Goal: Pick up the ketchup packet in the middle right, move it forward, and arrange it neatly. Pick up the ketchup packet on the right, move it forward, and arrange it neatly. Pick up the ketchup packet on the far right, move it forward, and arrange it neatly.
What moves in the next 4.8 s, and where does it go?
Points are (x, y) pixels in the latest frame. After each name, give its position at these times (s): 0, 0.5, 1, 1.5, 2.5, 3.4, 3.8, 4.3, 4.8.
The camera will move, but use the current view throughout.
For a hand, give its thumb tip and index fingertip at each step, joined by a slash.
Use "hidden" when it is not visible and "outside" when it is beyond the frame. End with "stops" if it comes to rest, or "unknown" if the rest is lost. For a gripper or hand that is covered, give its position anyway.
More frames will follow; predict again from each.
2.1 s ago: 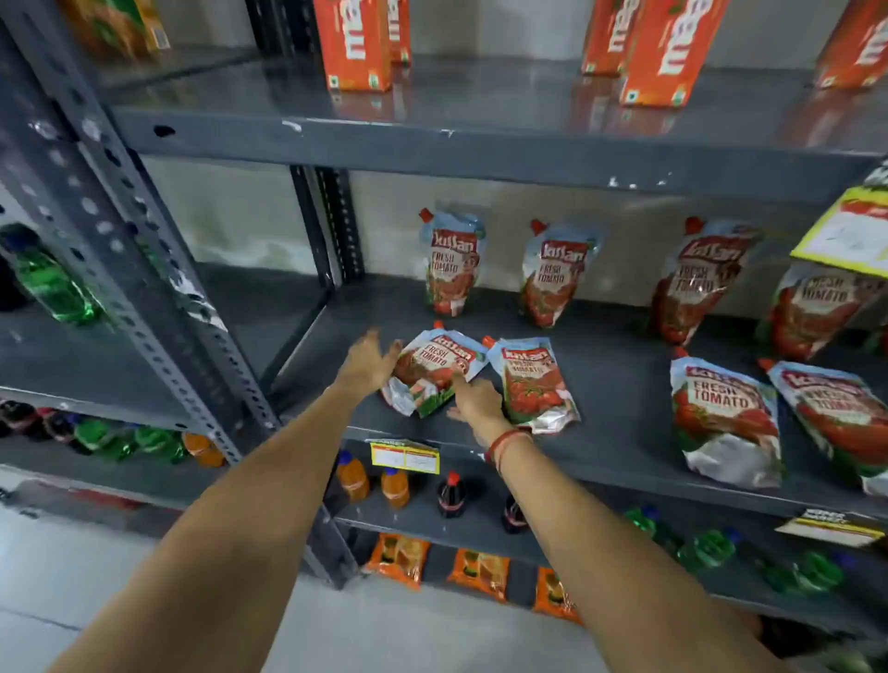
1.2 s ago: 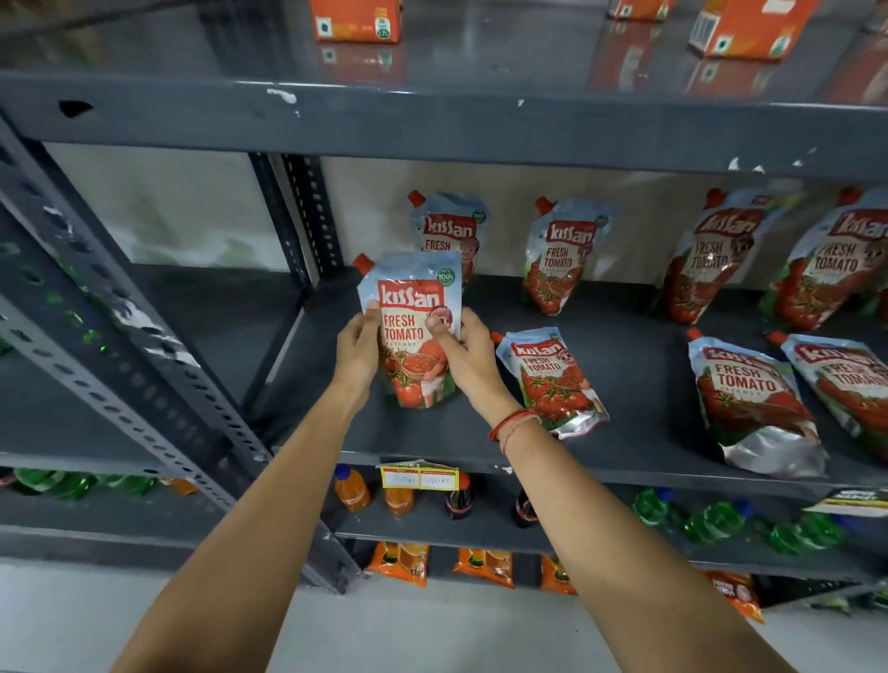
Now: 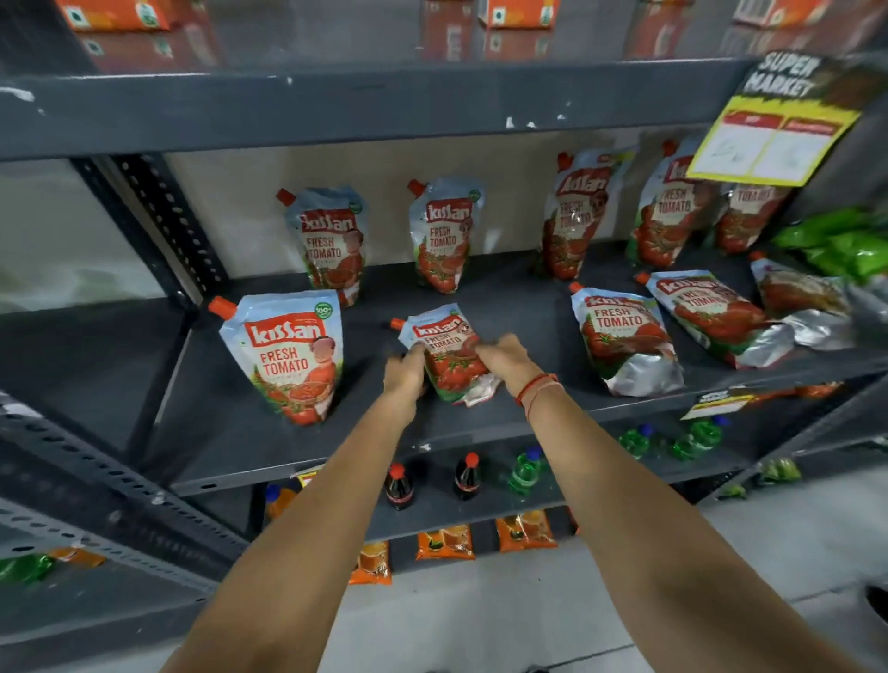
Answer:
small Kissan ketchup pouch: (450, 354) (436, 313) (438, 326) (438, 331) (438, 331) (438, 331) hidden hidden hidden
large Kissan ketchup pouch: (626, 339) (626, 339) (626, 339) (609, 340) (604, 303) (566, 306) stops
large Kissan ketchup pouch: (715, 316) (715, 316) (715, 316) (715, 316) (715, 316) (701, 319) (691, 323) (711, 289) (726, 268)
left hand: (419, 345)/(416, 355) (407, 307)/(414, 307) (416, 349)/(406, 345) (557, 330)/(545, 322) (587, 248)/(604, 267) (693, 302)/(677, 289) (676, 291)/(665, 301) (697, 240)/(689, 249) (712, 229)/(709, 235)
right hand: (462, 346)/(479, 354) (444, 331)/(462, 312) (445, 359)/(464, 337) (616, 304)/(620, 305) (661, 233)/(655, 240) (726, 265)/(729, 272) (727, 274)/(726, 283) (742, 220)/(734, 236) (780, 205)/(779, 217)

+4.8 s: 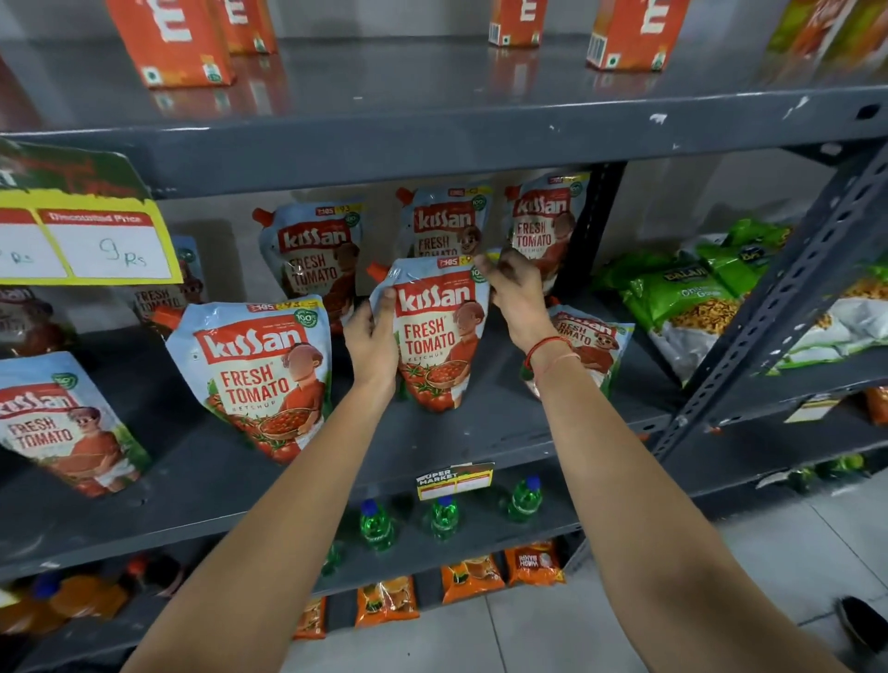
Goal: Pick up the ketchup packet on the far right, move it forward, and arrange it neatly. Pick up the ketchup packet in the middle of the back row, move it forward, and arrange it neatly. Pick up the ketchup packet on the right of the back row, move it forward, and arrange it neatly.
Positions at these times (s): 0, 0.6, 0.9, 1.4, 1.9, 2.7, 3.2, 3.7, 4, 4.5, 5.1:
large Kissan ketchup pouch: (437, 330) (429, 324) (429, 324) (429, 324) (429, 324) (429, 324) (429, 324) (433, 331) (465, 342) (494, 349) (497, 355)
large Kissan ketchup pouch: (588, 347) (576, 358) (572, 360) (573, 321) (608, 316) (621, 326) (629, 330) stops
left hand: (390, 292)/(401, 297) (557, 333)/(541, 306) (563, 324)/(534, 336) (557, 279)/(558, 286) (594, 279)/(581, 303) (609, 404)/(580, 358) (506, 394)/(495, 376) (441, 396)/(405, 357) (466, 404)/(444, 381) (496, 420)/(468, 396) (457, 424)/(439, 401)
right hand: (474, 261)/(478, 274) (612, 343)/(632, 350) (598, 326)/(596, 343) (615, 273)/(614, 281) (647, 272)/(641, 284) (632, 341)/(621, 343) (607, 397)/(613, 405) (451, 363)/(458, 349) (486, 373)/(485, 363) (514, 385)/(512, 376) (514, 408)/(517, 412)

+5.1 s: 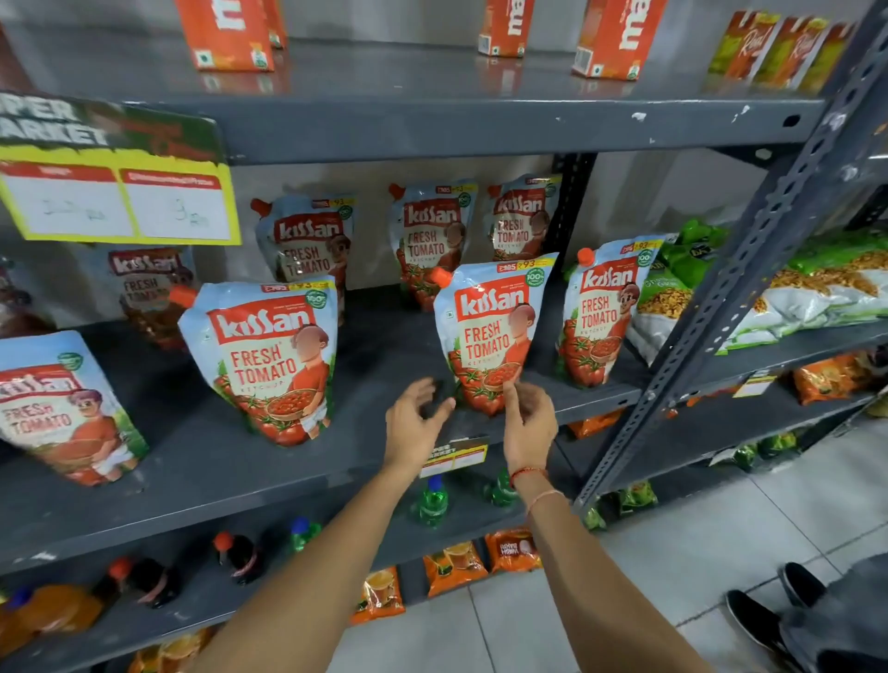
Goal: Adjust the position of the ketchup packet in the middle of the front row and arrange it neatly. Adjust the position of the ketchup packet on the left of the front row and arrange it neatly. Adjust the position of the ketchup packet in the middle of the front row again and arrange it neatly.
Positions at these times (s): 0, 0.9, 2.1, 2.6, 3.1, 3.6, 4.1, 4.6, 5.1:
small Kissan ketchup pouch: (58, 409) (58, 409) (58, 409) (58, 409) (58, 409) (58, 409) (58, 409) (58, 409) outside
small Kissan ketchup pouch: hidden (30, 410) (30, 410) (30, 410) (66, 406) (111, 421) (122, 418) (134, 416) (134, 416)
large Kissan ketchup pouch: (268, 359) (310, 359) (345, 367) (354, 362) stops
left hand: (455, 401)/(436, 382) (300, 433)/(279, 404) (328, 443)/(308, 410) (86, 473)/(63, 464) (69, 474)/(67, 440) (105, 492)/(100, 464) (107, 497)/(103, 469) outside outside
right hand: (507, 384)/(509, 388) (319, 422)/(336, 389) (352, 424)/(385, 401) (205, 436)/(233, 422) (87, 458)/(125, 411) (123, 471)/(157, 435) (126, 483)/(179, 434) (98, 484)/(112, 475) outside

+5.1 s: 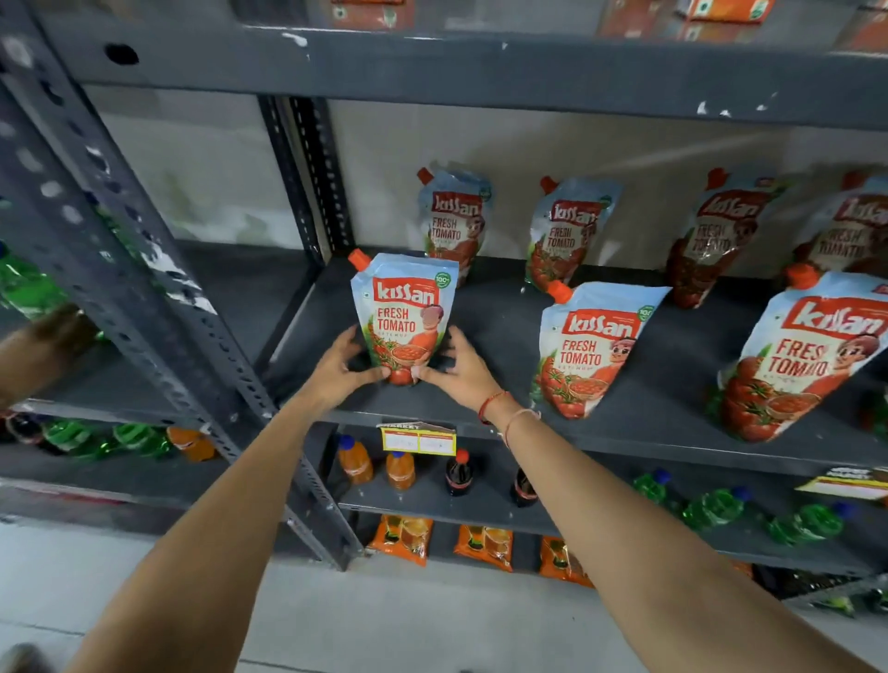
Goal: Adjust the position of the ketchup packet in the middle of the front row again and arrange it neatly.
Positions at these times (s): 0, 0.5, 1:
small Kissan ketchup pouch: (404, 315) (424, 330) (425, 334)
left hand: (388, 373)/(364, 331) (415, 385)/(401, 356) (419, 391)/(401, 358)
right hand: (410, 372)/(435, 330) (434, 378)/(442, 356) (437, 382)/(446, 364)

